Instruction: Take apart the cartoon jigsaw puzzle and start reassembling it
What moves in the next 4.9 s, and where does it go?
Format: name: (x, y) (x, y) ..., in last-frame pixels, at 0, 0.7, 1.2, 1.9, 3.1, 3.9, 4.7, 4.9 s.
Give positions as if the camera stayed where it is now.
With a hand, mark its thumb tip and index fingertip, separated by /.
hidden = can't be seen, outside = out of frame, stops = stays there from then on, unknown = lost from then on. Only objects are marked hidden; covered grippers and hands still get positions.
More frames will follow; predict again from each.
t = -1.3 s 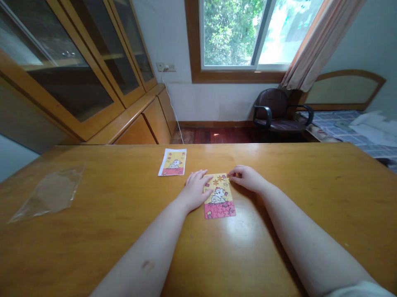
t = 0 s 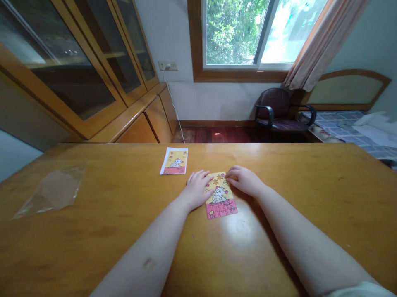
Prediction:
small yellow jigsaw piece: hidden hidden hidden hidden (240, 182) (237, 180) (222, 180) (219, 180)
right hand: (228, 179)/(225, 179) (225, 181)/(220, 177) (223, 182)/(219, 180) (222, 183)/(219, 180) (237, 173)/(236, 176) (241, 185)/(238, 184) (225, 184)/(220, 183) (223, 183)/(218, 178)

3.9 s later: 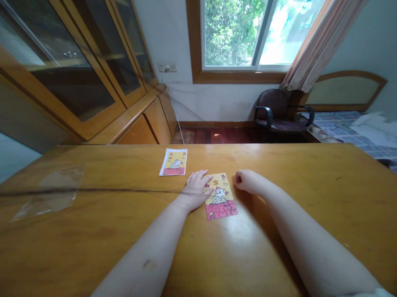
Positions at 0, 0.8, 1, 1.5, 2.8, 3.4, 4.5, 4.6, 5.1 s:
small yellow jigsaw piece: (236, 181) (221, 180) (218, 180) (218, 182) hidden hidden hidden hidden hidden
left hand: (213, 189)/(213, 178) (215, 194)/(214, 180) (215, 194)/(215, 180) (215, 194)/(214, 180) (215, 194)/(216, 183) (215, 194)/(217, 179) (202, 210)/(194, 188) stops
right hand: (240, 185)/(237, 184) (224, 184)/(219, 183) (222, 184)/(217, 178) (222, 184)/(220, 186) (219, 185)/(217, 186) (224, 173)/(224, 174) (240, 207)/(245, 183) stops

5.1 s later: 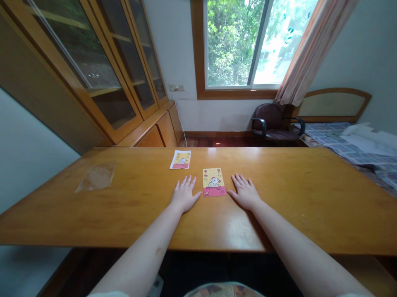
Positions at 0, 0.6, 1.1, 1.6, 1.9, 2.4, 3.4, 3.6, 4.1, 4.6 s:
left hand: (200, 192)/(195, 178) (199, 189)/(195, 179) (213, 178)/(208, 166) (211, 179)/(206, 167) (211, 182)/(205, 170) (208, 177)/(206, 175) (209, 180)/(209, 176) (212, 192)/(210, 174) (209, 192)/(206, 176) (210, 189)/(208, 173)
right hand: (228, 190)/(232, 177) (229, 187)/(232, 177) (222, 170)/(226, 165) (213, 176)/(217, 172) (211, 180)/(214, 172) (212, 174)/(213, 174) (209, 184)/(208, 174) (212, 194)/(210, 175) (211, 192)/(213, 178) (212, 190)/(213, 174)

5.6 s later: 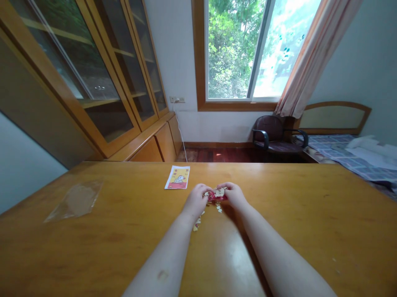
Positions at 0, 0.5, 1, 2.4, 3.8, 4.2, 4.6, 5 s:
yellow and pink cartoon jigsaw puzzle: (215, 197) (213, 202) (213, 203) (209, 204) (213, 202) stops
left hand: (206, 195)/(213, 193) (211, 195)/(215, 188) (210, 191)/(211, 192) (208, 227)/(202, 191) (208, 194)/(210, 191) (211, 194)/(215, 192) (210, 203)/(212, 198) (210, 203)/(210, 204)
right hand: (221, 191)/(217, 189) (212, 192)/(212, 189) (214, 188)/(213, 189) (213, 206)/(215, 185) (218, 190)/(217, 196) (213, 194)/(215, 201) (222, 188)/(221, 189) (225, 187)/(226, 194)

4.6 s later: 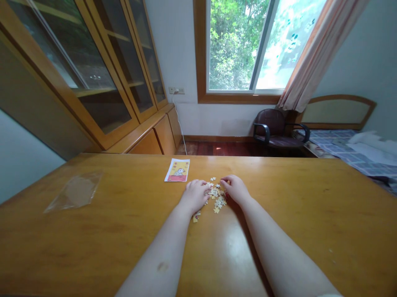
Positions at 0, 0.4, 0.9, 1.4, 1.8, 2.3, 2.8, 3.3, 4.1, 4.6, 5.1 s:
yellow and pink cartoon jigsaw puzzle: (215, 196) (215, 195) (216, 197) (214, 197) (214, 195) (214, 196) (215, 199) (214, 198) (203, 197) (206, 193) (212, 191)
left hand: (209, 195)/(212, 191) (209, 195)/(209, 196) (215, 195)/(216, 185) (206, 200)/(210, 198) (205, 200)/(207, 199) (205, 199)/(208, 200) (216, 195)/(216, 191) (210, 189)/(213, 189) (199, 206)/(190, 194) (200, 191)/(203, 190) (202, 199)/(200, 196)
right hand: (221, 181)/(220, 182) (225, 180)/(226, 186) (220, 187)/(221, 188) (227, 192)/(228, 192) (224, 193)/(226, 194) (223, 201)/(225, 197) (218, 188)/(219, 188) (216, 185)/(218, 186) (208, 204)/(207, 191) (206, 203)/(206, 204) (202, 220)/(198, 218)

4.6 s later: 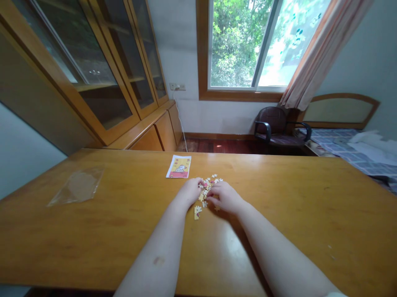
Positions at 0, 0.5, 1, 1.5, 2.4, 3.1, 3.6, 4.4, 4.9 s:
yellow and pink cartoon jigsaw puzzle: (207, 190) (213, 187) (213, 187) (214, 193) (212, 192) (214, 194) (214, 194) (217, 186) hidden
left hand: (201, 188)/(204, 186) (203, 196)/(201, 192) (204, 193)/(204, 191) (204, 188)/(206, 186) (202, 182)/(205, 178) (209, 180)/(211, 177) (208, 227)/(204, 187) (219, 186)/(217, 174) (213, 172)/(217, 172)
right hand: (207, 199)/(207, 200) (203, 216)/(199, 214) (211, 208)/(207, 207) (219, 183)/(217, 180) (220, 179)/(218, 179) (218, 178)/(216, 175) (222, 215)/(221, 182) (214, 192)/(213, 176) (217, 173)/(214, 174)

